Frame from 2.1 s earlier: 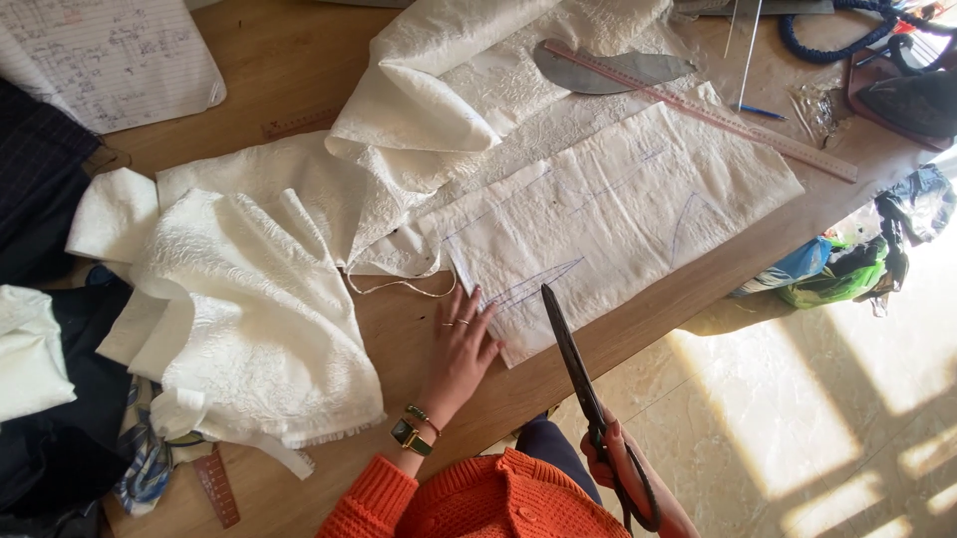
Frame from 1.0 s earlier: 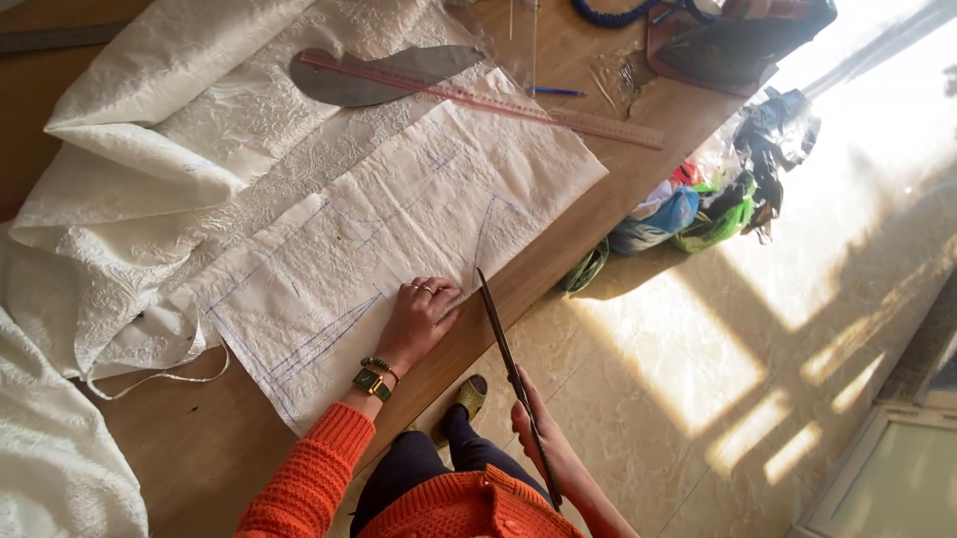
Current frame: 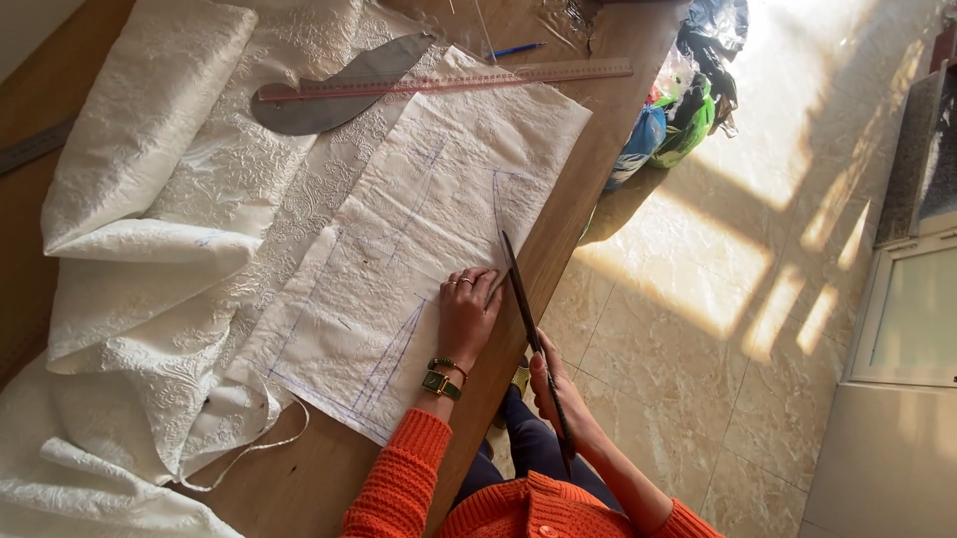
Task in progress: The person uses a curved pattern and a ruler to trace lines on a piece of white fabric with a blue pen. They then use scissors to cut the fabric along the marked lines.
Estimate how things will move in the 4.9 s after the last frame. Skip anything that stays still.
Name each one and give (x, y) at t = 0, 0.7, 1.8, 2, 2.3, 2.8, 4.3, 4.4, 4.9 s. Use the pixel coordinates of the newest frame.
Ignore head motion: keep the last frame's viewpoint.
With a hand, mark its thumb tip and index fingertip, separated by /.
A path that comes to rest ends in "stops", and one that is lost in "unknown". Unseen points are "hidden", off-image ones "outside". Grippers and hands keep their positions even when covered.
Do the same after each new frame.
large black tailor's scissors: (537, 347) (531, 339) (517, 316) (514, 305) (509, 304) (504, 288) (509, 263) (510, 262) (554, 254)
left hand: (498, 288)/(496, 272) (499, 287)/(495, 272) (486, 279)/(491, 274) (484, 280)/(488, 274) (480, 280)/(485, 274) (476, 279)/(482, 272) (479, 279)/(485, 271) (480, 279)/(486, 271) (499, 277)/(489, 266)
right hand: (535, 356)/(532, 330) (528, 349)/(530, 325) (512, 316)/(512, 305) (509, 304)/(510, 295) (505, 296)/(505, 293) (499, 279)/(501, 277) (502, 249)/(499, 252) (505, 247)/(502, 253) (560, 239)/(543, 257)

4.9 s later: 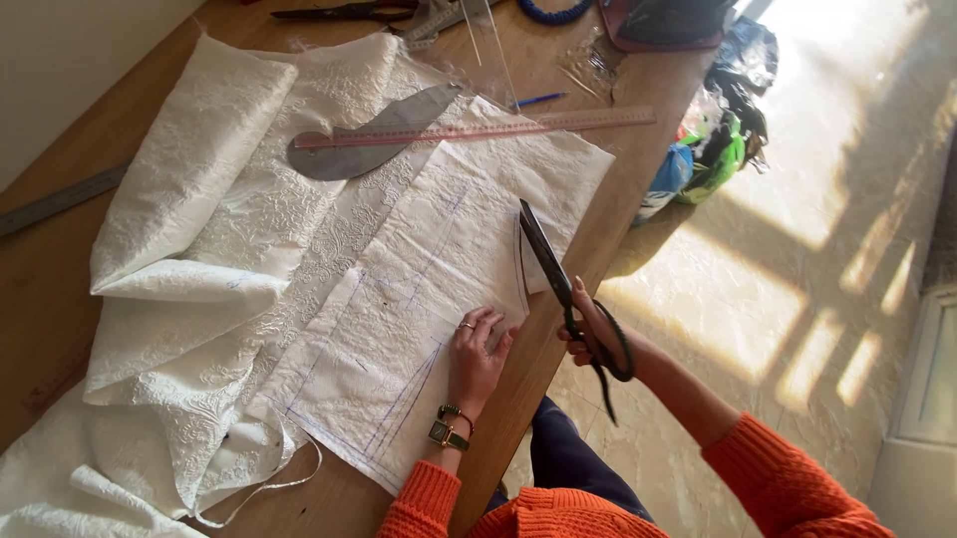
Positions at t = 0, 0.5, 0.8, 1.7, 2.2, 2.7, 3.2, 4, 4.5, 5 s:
large black tailor's scissors: (570, 302) (620, 237) (614, 210) (586, 200) (573, 206) (567, 209) (567, 198) (511, 111) (482, 105) (551, 158)
left hand: (512, 327)/(503, 315) (504, 312)/(493, 293) (504, 311)/(495, 290) (505, 304)/(494, 283) (505, 302)/(493, 283) (504, 303)/(494, 285) (503, 303)/(495, 290) (517, 206)/(479, 197) (507, 206)/(486, 199) (503, 207)/(480, 199)
right hand: (576, 289)/(560, 304) (624, 229)/(601, 245) (624, 212)/(590, 215) (597, 200)/(566, 202) (578, 206)/(551, 205) (571, 207)/(546, 207) (574, 195)/(551, 207) (526, 102)/(501, 125) (500, 85)/(475, 118) (565, 130)/(549, 170)

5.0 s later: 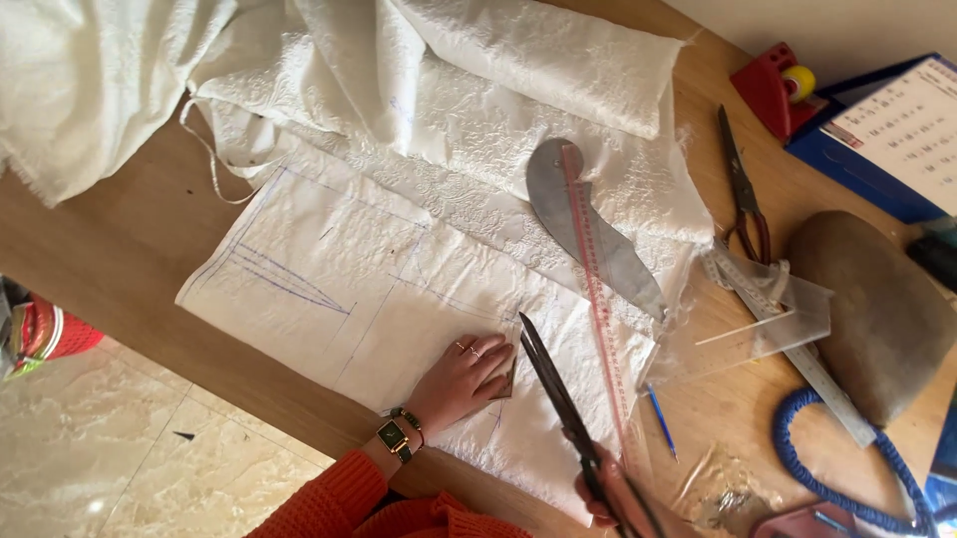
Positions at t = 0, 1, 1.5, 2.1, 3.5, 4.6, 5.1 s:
large black tailor's scissors: (580, 436) (518, 448) (560, 450) (626, 342) (611, 328) (568, 343) (541, 355)
right hand: (611, 455)/(569, 432) (513, 464)/(498, 470) (565, 475)/(540, 460) (640, 368)/(610, 335) (612, 347)/(605, 334) (559, 357)/(571, 359) (532, 371)/(545, 380)

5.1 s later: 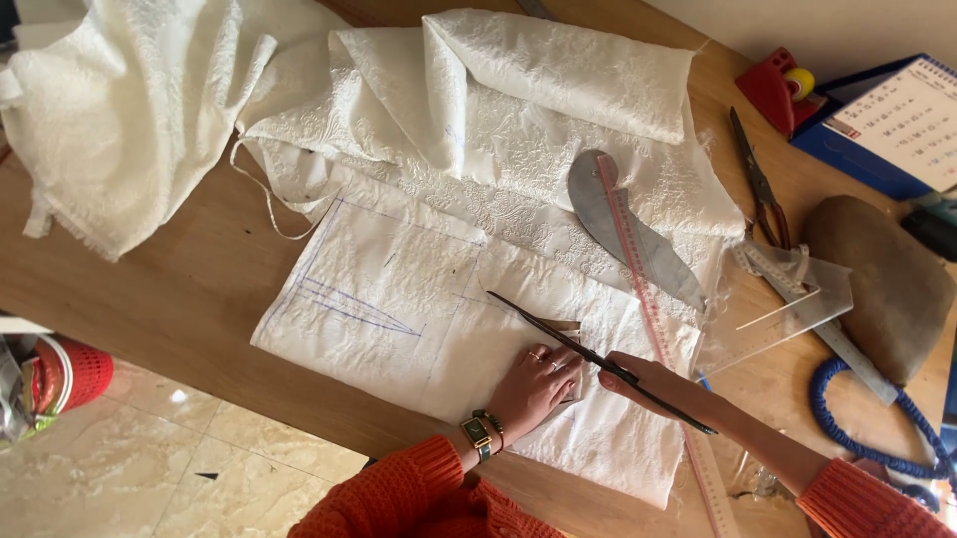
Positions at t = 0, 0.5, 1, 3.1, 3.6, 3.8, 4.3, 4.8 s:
large black tailor's scissors: (601, 362) (581, 374) (556, 383) (518, 363) (573, 322) (585, 297) (582, 274) (582, 272)
left hand: (567, 384)/(583, 365) (558, 385)/(581, 362) (538, 384)/(567, 380) (540, 390)/(563, 389) (501, 306)/(505, 291) (479, 277)/(471, 240) (482, 283)/(472, 244) (483, 280)/(476, 247)
right hand: (598, 378)/(606, 384) (571, 384)/(586, 398) (543, 386)/(556, 409) (522, 357)/(502, 417) (575, 319)/(556, 337) (589, 299)/(575, 310) (590, 280)/(576, 274) (586, 280)/(575, 275)

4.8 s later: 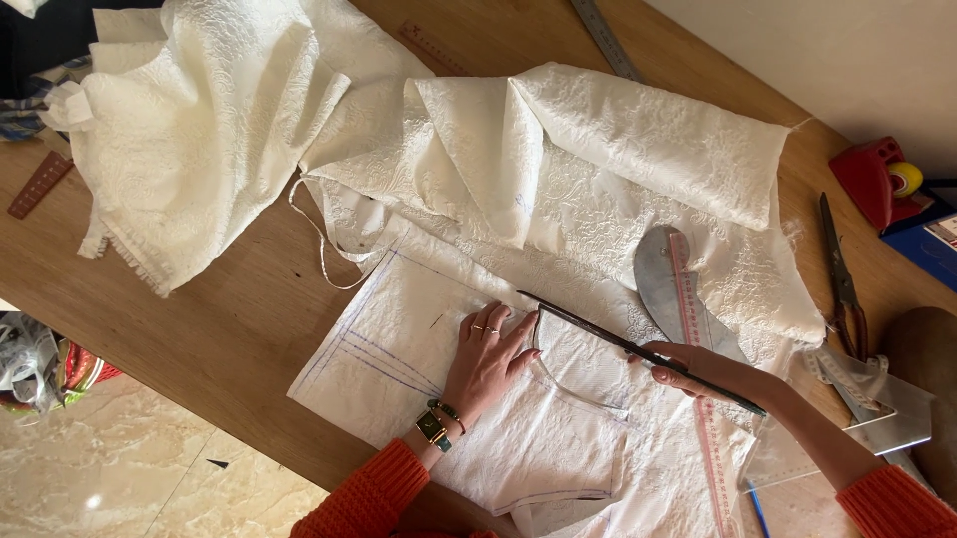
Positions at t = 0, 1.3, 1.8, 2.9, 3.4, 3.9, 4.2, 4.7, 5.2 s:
large black tailor's scissors: (643, 353) (590, 325) (560, 310) (519, 292) (514, 289) (511, 286) (524, 297) (651, 427) (691, 388)
white fabric offcut: hidden hidden hidden hidden hidden hidden hidden (669, 478) (710, 433)
long pink transparent ruler: (701, 403) (701, 403) (701, 403) (701, 403) (701, 403) (701, 403) (701, 403) (701, 403) (743, 379)
grey curved pattern ruler: (683, 309) (683, 309) (683, 309) (683, 309) (683, 309) (683, 309) (683, 309) (683, 309) (704, 287)
clear plastic set square: (852, 427) (852, 427) (852, 427) (852, 427) (852, 427) (852, 427) (852, 427) (852, 427) (872, 421)
left hand: (537, 350)/(536, 315) (537, 352)/(538, 318) (536, 352)/(537, 316) (534, 353)/(533, 317) (533, 352)/(533, 318) (532, 352)/(532, 318) (532, 352)/(534, 319) (533, 359)/(532, 324) (543, 397)/(534, 341)
right hand: (649, 366)/(633, 351) (591, 332)/(588, 331) (557, 321)/(558, 323) (513, 303)/(523, 310) (506, 300)/(523, 307) (504, 296)/(523, 305) (523, 316)/(531, 311) (622, 454)/(653, 444) (654, 409)/(729, 391)

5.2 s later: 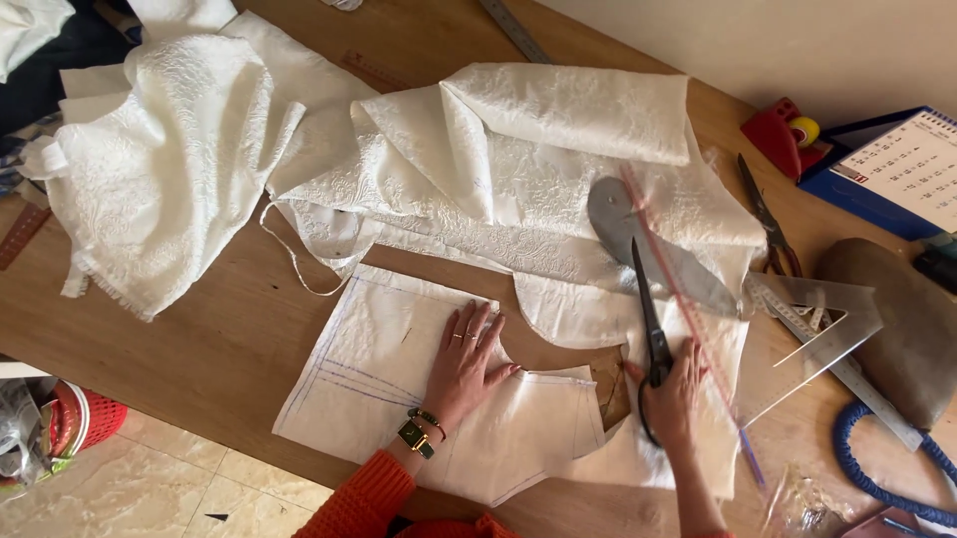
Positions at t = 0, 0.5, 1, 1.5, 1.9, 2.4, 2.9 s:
large black tailor's scissors: (655, 341) (681, 265) (684, 271) (688, 277) stops
white fabric piece with blue markings: (441, 389) (491, 371) (437, 385) (443, 385) (475, 398) (455, 388) (447, 383)
white fabric offcut: (680, 381) (704, 313) stops
large white embossed fabric: (516, 176) (518, 149) (515, 149) (526, 160) stops
long pink transparent ruler: (688, 314) (748, 280) stops
grey curved pattern ruler: (653, 251) (650, 198) (647, 203) (654, 208) stops
clear plastic set square: (808, 336) (828, 319) stops
blue pen: (751, 456) (751, 456) (751, 456) (751, 456) (750, 413) hidden hidden
left hand: (520, 367)/(503, 315) (592, 358)/(576, 309) (514, 348)/(503, 303) (517, 355)/(507, 309) (558, 374)/(555, 327) (546, 404)/(542, 394) (590, 402)/(594, 389)
right hand: (627, 368)/(690, 339) (659, 297)/(702, 271) (668, 318)/(700, 279) (738, 371)/(752, 354) (800, 427)/(796, 418) (803, 413)/(815, 407) (654, 426)/(659, 422)

